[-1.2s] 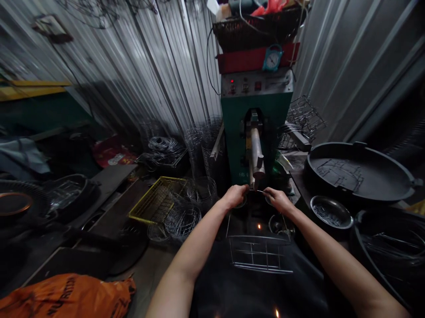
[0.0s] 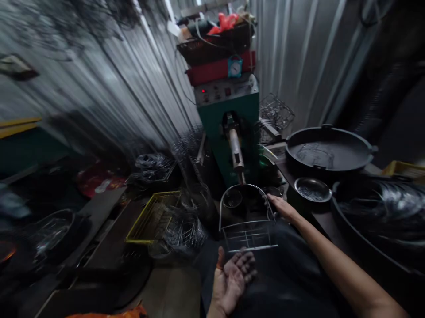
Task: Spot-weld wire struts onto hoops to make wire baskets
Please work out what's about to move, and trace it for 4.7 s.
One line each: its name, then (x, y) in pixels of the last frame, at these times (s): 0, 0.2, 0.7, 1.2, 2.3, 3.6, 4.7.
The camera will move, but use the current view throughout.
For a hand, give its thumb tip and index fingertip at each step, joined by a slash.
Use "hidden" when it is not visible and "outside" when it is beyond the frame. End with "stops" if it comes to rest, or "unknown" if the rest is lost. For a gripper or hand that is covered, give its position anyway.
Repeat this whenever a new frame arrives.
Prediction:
round wire basket with arched handle: (248, 230) (243, 234) (239, 229) (241, 248) (236, 267) (237, 221) (235, 204)
short wire strut: hidden hidden hidden hidden (284, 245) (247, 201) (243, 185)
left hand: (222, 253)/(241, 256) (222, 249)/(226, 245) (223, 250)/(223, 246) (228, 260)/(230, 256) (224, 284)/(226, 280) (226, 220)/(228, 228) (225, 201)/(228, 205)
right hand: (267, 196)/(262, 200) (293, 201)/(290, 198) unknown

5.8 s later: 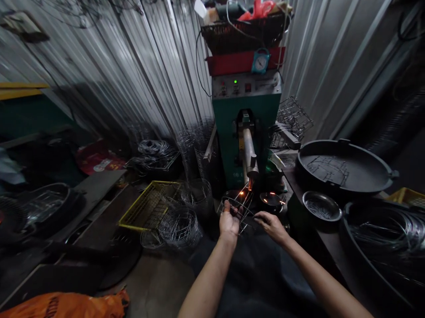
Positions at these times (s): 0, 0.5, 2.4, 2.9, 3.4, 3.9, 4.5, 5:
round wire basket with arched handle: (237, 208) (237, 223) (237, 245) (234, 228) (237, 240) (238, 251) (239, 245) (239, 220)
short wire strut: hidden hidden hidden hidden hidden (259, 232) (259, 225) (256, 203)
left hand: (228, 200)/(229, 206) (244, 274)/(240, 245) (236, 271)/(234, 252) (241, 246)/(233, 238) (243, 254)/(243, 255) (244, 265)/(241, 262) (243, 257)/(240, 255) (243, 227)/(240, 228)
right hand: (255, 219)/(254, 219) (254, 227)/(252, 230) unknown

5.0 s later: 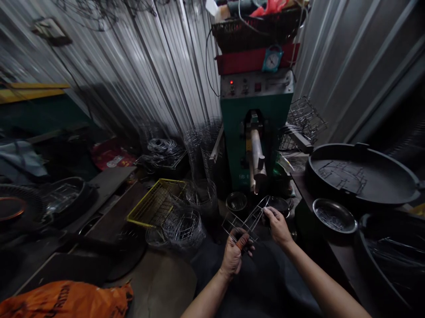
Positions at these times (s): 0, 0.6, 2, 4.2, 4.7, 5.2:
round wire basket with arched handle: (243, 226) (243, 214) (237, 220) hidden hidden hidden
round wire basket frame: hidden hidden hidden (170, 232) (229, 248) (260, 257)
short wire strut: (262, 208) (260, 195) hidden hidden hidden hidden
left hand: (248, 234)/(244, 234) (247, 216)/(244, 217) (237, 230)/(234, 229) (178, 224)/(174, 223) (200, 224)/(202, 216) (274, 285)/(265, 258)
right hand: (265, 208)/(264, 215) (261, 196)/(262, 200) (258, 245)/(254, 238) unknown

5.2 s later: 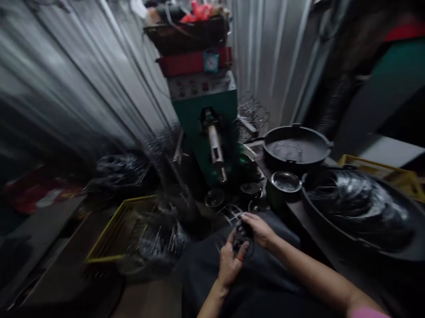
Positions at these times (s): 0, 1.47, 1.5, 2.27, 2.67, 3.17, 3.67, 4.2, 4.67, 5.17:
round wire basket frame: (234, 230) (229, 228) (229, 228) (218, 222) (221, 234) (221, 241) (214, 213) (220, 205) (222, 199) (221, 198)
U-shaped wire handle: hidden hidden hidden (247, 208) (231, 225) (238, 212) (231, 198) (230, 191) (232, 186) (232, 184)
left hand: (246, 245)/(239, 229) (234, 221)/(227, 213) (234, 221)/(227, 213) (206, 209)/(219, 208) (212, 219)/(213, 216) (225, 233)/(219, 228) (226, 210)/(220, 207) (225, 200)/(219, 200) (226, 195)/(221, 195) (226, 192)/(221, 192)
right hand: (242, 216)/(238, 223) (350, 164)/(350, 169) (350, 164)/(350, 169) (273, 197)/(270, 194) (241, 222)/(240, 220) (253, 202)/(252, 202) (241, 191)/(240, 191) (236, 183)/(235, 185) (238, 178)/(237, 181) (237, 177)/(236, 178)

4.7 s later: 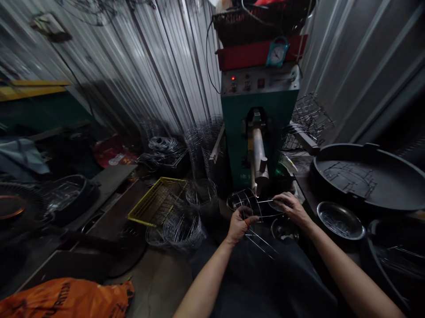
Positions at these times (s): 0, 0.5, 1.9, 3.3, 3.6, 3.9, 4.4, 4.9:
round wire basket frame: (251, 219) (250, 217) (249, 217) (260, 216) (259, 214) (260, 214) (259, 210) (258, 208)
U-shaped wire handle: (266, 207) (266, 204) (265, 203) (268, 201) (267, 200) (267, 198) (267, 194) (266, 192)
left hand: (258, 217)/(251, 213) (258, 213)/(252, 209) (256, 210)/(250, 208) (251, 206)/(249, 207) (251, 205)/(249, 206) (251, 203)/(249, 204) (251, 200)/(250, 201) (251, 197)/(249, 198)
right hand: (276, 200)/(273, 202) (275, 197)/(273, 197) (274, 196)/(272, 197) (276, 210)/(272, 208) (275, 205)/(273, 205) (275, 202)/(273, 202) (274, 198)/(272, 199) (272, 196)/(271, 196)

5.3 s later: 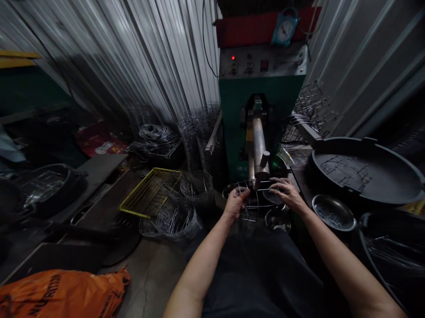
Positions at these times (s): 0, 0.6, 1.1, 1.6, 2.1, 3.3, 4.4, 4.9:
round wire basket frame: (256, 201) (256, 202) (255, 201) (248, 242) (249, 274) (261, 257) (269, 238) (261, 231)
U-shaped wire handle: (264, 185) (264, 186) (265, 185) (273, 198) (265, 210) (278, 222) (279, 221) (275, 218)
left hand: (250, 190)/(247, 191) (250, 189)/(248, 190) (250, 189)/(247, 190) (230, 218)/(230, 222) (223, 240)/(232, 244) (245, 268)/(241, 255) (276, 252)/(265, 229) (265, 238)/(257, 226)
right hand: (271, 190)/(269, 190) (271, 189)/(269, 189) (270, 189)/(268, 189) (306, 231)/(299, 216) (300, 251)/(292, 249) (268, 219)/(270, 219) (280, 208)/(284, 211) (275, 204)/(279, 207)

